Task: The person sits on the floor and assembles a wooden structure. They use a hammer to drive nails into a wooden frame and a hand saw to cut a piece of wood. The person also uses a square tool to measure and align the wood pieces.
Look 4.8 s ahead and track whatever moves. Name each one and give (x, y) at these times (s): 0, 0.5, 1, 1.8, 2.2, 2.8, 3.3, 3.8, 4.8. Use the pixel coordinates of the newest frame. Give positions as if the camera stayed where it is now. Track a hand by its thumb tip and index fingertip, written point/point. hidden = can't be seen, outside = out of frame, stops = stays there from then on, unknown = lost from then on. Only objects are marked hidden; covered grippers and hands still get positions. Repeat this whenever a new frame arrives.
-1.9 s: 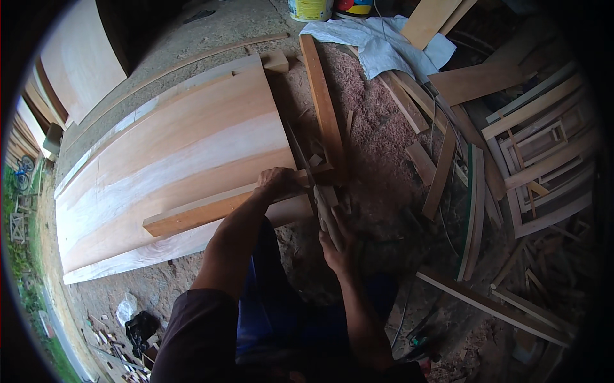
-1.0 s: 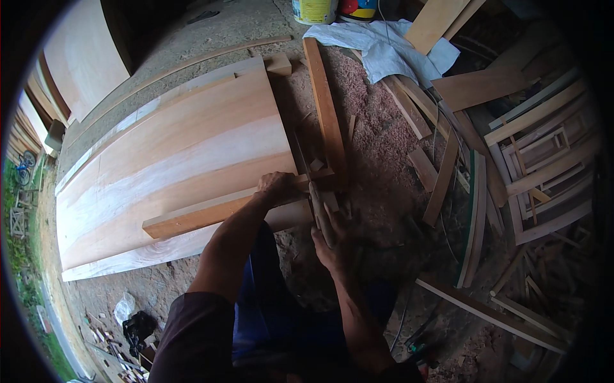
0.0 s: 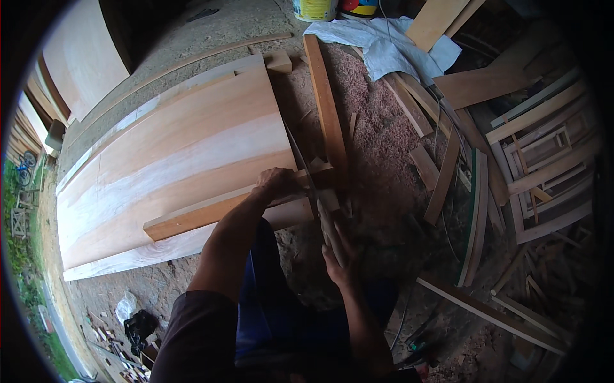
hand saw with wooden handle: (318, 198) (321, 209) (323, 220) (319, 183) (325, 200) (318, 190) (319, 197) (319, 210) (328, 238)
right hand: (323, 247)/(333, 226) (333, 266)/(341, 245) (338, 279)/(343, 256) (327, 240)/(337, 218) (334, 257)/(344, 237) (326, 236)/(335, 217) (327, 249)/(336, 228) (330, 268)/(337, 247) (341, 295)/(347, 272)

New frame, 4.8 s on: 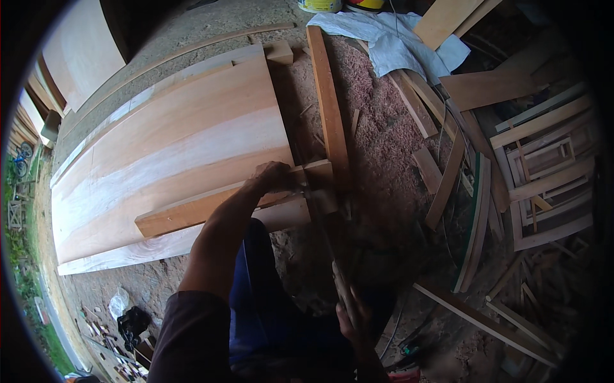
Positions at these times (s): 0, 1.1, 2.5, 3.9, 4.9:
hand saw with wooden handle: (328, 245) (326, 238) (373, 209) (394, 187) (394, 187)
light brown wooden plank: (226, 200) (227, 198) (220, 202) (276, 154) (288, 129)
left hand: (303, 189)/(290, 178) (304, 194)/(289, 181) (301, 187)/(282, 177) (245, 152)/(250, 156) (253, 202)/(251, 198)
right hand: (338, 301)/(345, 279) (337, 294)/(343, 274) (363, 266)/(374, 250) (309, 218)/(320, 202) (304, 166)/(308, 157)

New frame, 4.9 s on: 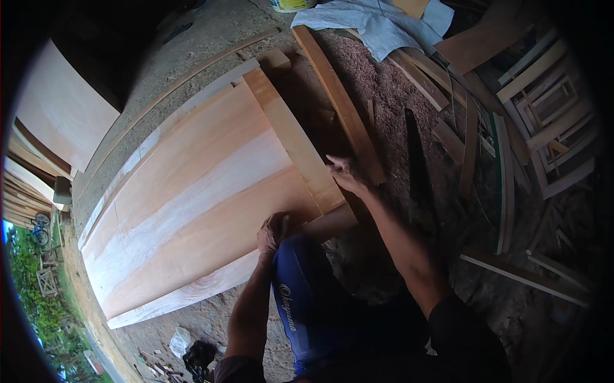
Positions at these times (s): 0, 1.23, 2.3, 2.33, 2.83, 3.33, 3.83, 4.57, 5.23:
light brown wooden plank: (296, 140) (285, 144) (284, 142) (283, 147) (286, 139) (287, 140) (283, 136) hidden hidden
green-handled hammer: hidden hidden (332, 225) (327, 225) (335, 223) (336, 229) (348, 215) (223, 150) (241, 118)
left hand: (285, 219)/(281, 217) (318, 166)/(289, 149) (309, 161)/(287, 147) (305, 162)/(285, 148) (301, 156)/(287, 145) (299, 159)/(287, 148) (319, 160)/(287, 146) unknown
right hand: (322, 171)/(322, 161) (386, 254)/(396, 238) (343, 243)/(335, 225) (342, 241)/(334, 224) (341, 245)/(336, 227) (342, 247)/(338, 228) (349, 231)/(352, 210) (234, 156)/(235, 142) (238, 134)/(245, 121)

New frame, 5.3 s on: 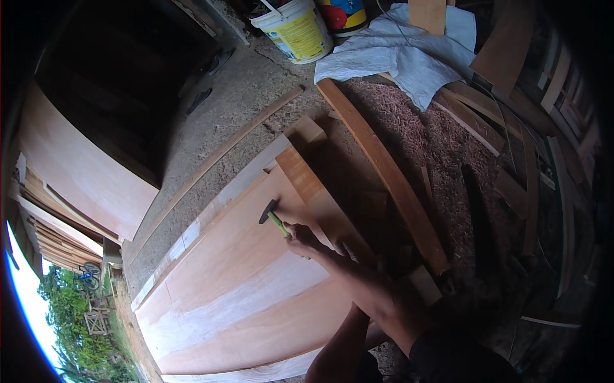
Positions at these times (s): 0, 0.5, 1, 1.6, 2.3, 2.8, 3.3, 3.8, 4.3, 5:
light brown wooden plank: hidden (362, 227) (367, 231) (369, 226) (370, 229) (367, 229) (359, 224) (359, 213) stops
green-handled hammer: (279, 224) (441, 268) (355, 345) (370, 324) (370, 327) (433, 323) (429, 292) (322, 133) (318, 135) (315, 127)
right hand: (286, 240)/(287, 227) (438, 292)/(434, 283) (356, 353)/(357, 347) (373, 348)/(373, 346) (380, 350)/(388, 342) (435, 336)/(438, 330) (432, 310)/(436, 301) (342, 155)/(333, 137) (341, 147)/(327, 134) (336, 144)/(324, 130)

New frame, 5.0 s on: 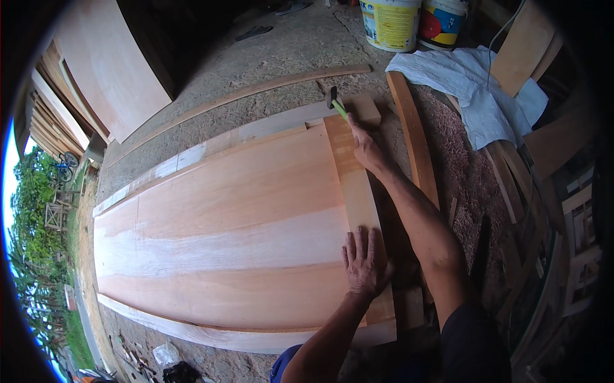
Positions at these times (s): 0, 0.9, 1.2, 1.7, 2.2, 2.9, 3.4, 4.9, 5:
light brown wooden plank: (360, 209) (354, 210) (353, 219) (357, 222) (369, 235) (362, 228) stops
green-handled hammer: (341, 111) (325, 125) (359, 138) (392, 221) stops
long metal bar clamp: hidden hidden hidden hidden hidden outside outside (133, 382) outside
left hand: (391, 260)/(371, 229) (386, 260)/(364, 230) (378, 260)/(357, 230) (369, 241)/(348, 214) (369, 285)/(364, 248) outside outside (170, 366)/(171, 366) (184, 370)/(186, 369)
right hand: (354, 135)/(348, 117) (346, 154)/(337, 130) (372, 150)/(359, 152) (435, 313)/(439, 304) outside (447, 359)/(447, 354) (395, 296)/(391, 279) (153, 371)/(159, 360) outside/(164, 370)

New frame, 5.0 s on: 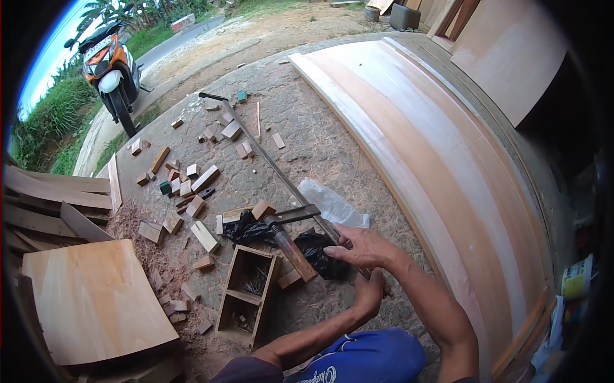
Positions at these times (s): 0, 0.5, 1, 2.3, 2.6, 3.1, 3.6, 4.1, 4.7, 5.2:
long metal bar clamp: (284, 178) (366, 201) (450, 281) (514, 350) (511, 352) (506, 357) (504, 352) (502, 354) stops
left hand: (380, 270)/(380, 271) (335, 237)/(361, 239) (421, 257)/(426, 253) (471, 364)/(469, 363) (465, 368)/(463, 369) (465, 369)/(459, 372) (461, 369)/(454, 374) (469, 363)/(462, 369) stops
right hand: (331, 251)/(339, 228) (377, 255)/(380, 256) (432, 324)/(437, 319) outside outside outside outside outside/(429, 382) outside outside

